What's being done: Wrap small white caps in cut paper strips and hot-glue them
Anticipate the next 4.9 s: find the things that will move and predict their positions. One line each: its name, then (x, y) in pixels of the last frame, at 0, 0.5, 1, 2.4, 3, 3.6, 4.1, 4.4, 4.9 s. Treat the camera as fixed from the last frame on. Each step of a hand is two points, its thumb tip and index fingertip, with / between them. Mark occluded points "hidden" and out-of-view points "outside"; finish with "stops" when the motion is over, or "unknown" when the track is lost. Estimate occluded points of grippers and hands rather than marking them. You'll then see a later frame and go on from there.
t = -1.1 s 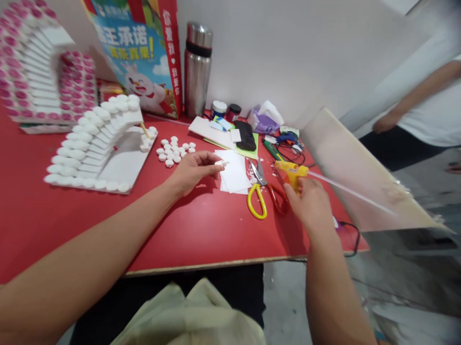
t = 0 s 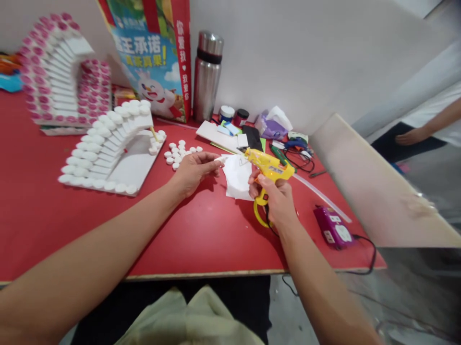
yellow hot glue gun: (272, 170) (257, 174) (258, 175) (257, 176) (282, 175) (303, 180) stops
left hand: (226, 163)/(219, 160) (226, 162)/(219, 160) (226, 163)/(220, 161) (226, 162)/(220, 162) (227, 161)/(220, 164) stops
right hand: (257, 174)/(253, 179) (250, 176)/(247, 193) (246, 178)/(246, 198) (244, 180)/(247, 202) (265, 176)/(263, 191) (291, 182)/(295, 185) (302, 201)/(311, 194) (275, 178)/(270, 171) (233, 171)/(227, 168)

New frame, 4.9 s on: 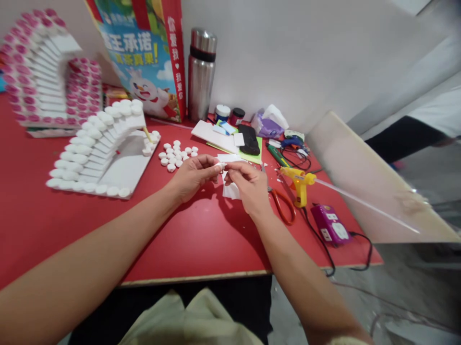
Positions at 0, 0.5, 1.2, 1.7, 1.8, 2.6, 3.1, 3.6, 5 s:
left hand: (226, 167)/(219, 166) (228, 167)/(217, 168) (228, 170)/(217, 171) (229, 173)/(218, 168) (229, 173)/(219, 168) (227, 175)/(214, 168) (227, 171)/(218, 165) (227, 172)/(216, 167) (229, 172)/(230, 164)
right hand: (230, 170)/(224, 168) (230, 171)/(221, 169) (229, 173)/(219, 173) (231, 172)/(222, 169) (231, 172)/(223, 169) (229, 175)/(217, 169) (242, 169)/(229, 160) (231, 177)/(216, 166) (226, 167)/(231, 169)

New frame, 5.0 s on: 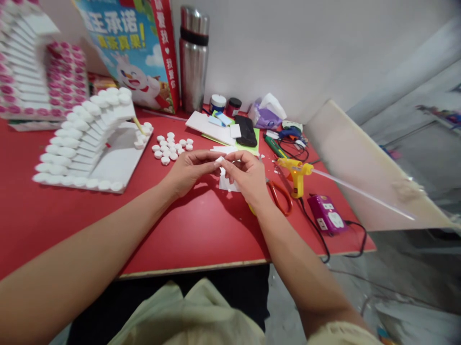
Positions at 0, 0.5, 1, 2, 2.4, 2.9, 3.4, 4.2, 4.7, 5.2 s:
yellow hot glue gun: (297, 170) (297, 170) (297, 170) (265, 176) (257, 175) (256, 178) (258, 177) (257, 178) (258, 180) (263, 178)
left hand: (224, 164)/(225, 156) (223, 164)/(222, 161) (223, 163)/(221, 161) (223, 162)/(216, 159) (225, 165)/(218, 162) stops
right hand: (220, 159)/(227, 161) (223, 160)/(226, 166) (276, 174)/(280, 184) (251, 183)/(249, 195) (244, 183)/(243, 200) (245, 185)/(246, 205) (246, 183)/(248, 204) (245, 185)/(248, 206) (245, 187)/(249, 208) (249, 186)/(254, 208)

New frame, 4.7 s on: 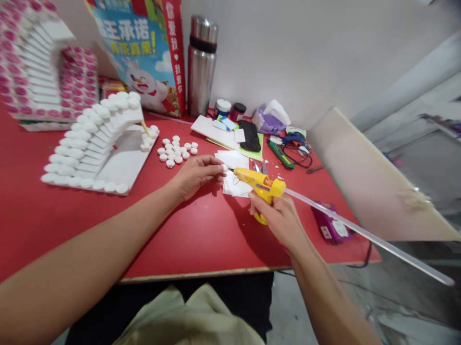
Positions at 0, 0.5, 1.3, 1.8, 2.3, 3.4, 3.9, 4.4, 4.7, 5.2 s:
yellow hot glue gun: (263, 186) (269, 185) (264, 187) (269, 185) (306, 179) stops
right hand: (250, 193)/(253, 214) (253, 192)/(258, 214) (250, 194)/(255, 214) (254, 190)/(260, 212) (297, 177)/(295, 183) (233, 170)/(229, 161) (233, 175)/(227, 163) (235, 177)/(221, 164) (236, 177)/(221, 167) (234, 182)/(220, 171)

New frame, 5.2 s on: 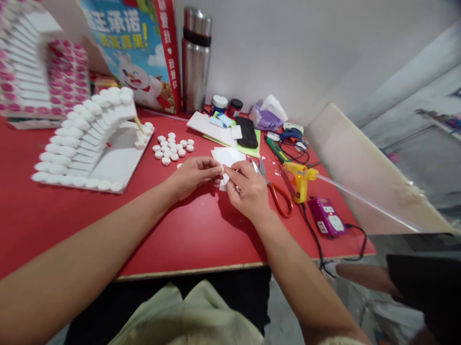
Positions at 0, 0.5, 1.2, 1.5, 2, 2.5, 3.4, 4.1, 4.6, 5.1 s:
scissors with yellow and red handles: (269, 186) (269, 186) (269, 186) (269, 186) (269, 186) (269, 186) (269, 186) (269, 186) (266, 188) (259, 188)
left hand: (228, 169)/(220, 171) (229, 171)/(225, 168) (229, 174)/(225, 169) (229, 169)/(224, 166) (229, 171)/(221, 170) (226, 174)/(220, 172) (226, 162)/(217, 165) (223, 167)/(224, 160) (219, 162)/(221, 156) (220, 164)/(220, 157)
right hand: (231, 178)/(216, 168) (239, 171)/(227, 162) (233, 176)/(219, 167) (229, 172)/(227, 167) (227, 176)/(222, 179) (225, 180)/(219, 180) (229, 168)/(232, 177) (261, 196)/(274, 181) (266, 198)/(272, 190) unknown

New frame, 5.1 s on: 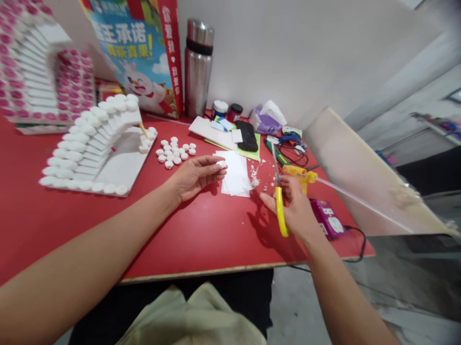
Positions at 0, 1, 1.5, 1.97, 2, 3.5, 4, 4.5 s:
scissors with yellow and red handles: (261, 191) (240, 191) (241, 190) (241, 192) (241, 192) (259, 188) (258, 193) (247, 196)
small paper-wrapped white cap: (222, 164) (222, 168) (223, 169) (223, 170) (223, 171) (229, 173) (227, 170) (221, 173)
left hand: (222, 167)/(222, 161) (229, 172)/(225, 167) (228, 172)/(224, 168) (228, 173)/(224, 169) (228, 173)/(224, 169) (228, 177)/(230, 166) (229, 172)/(230, 169) (227, 174)/(229, 171)

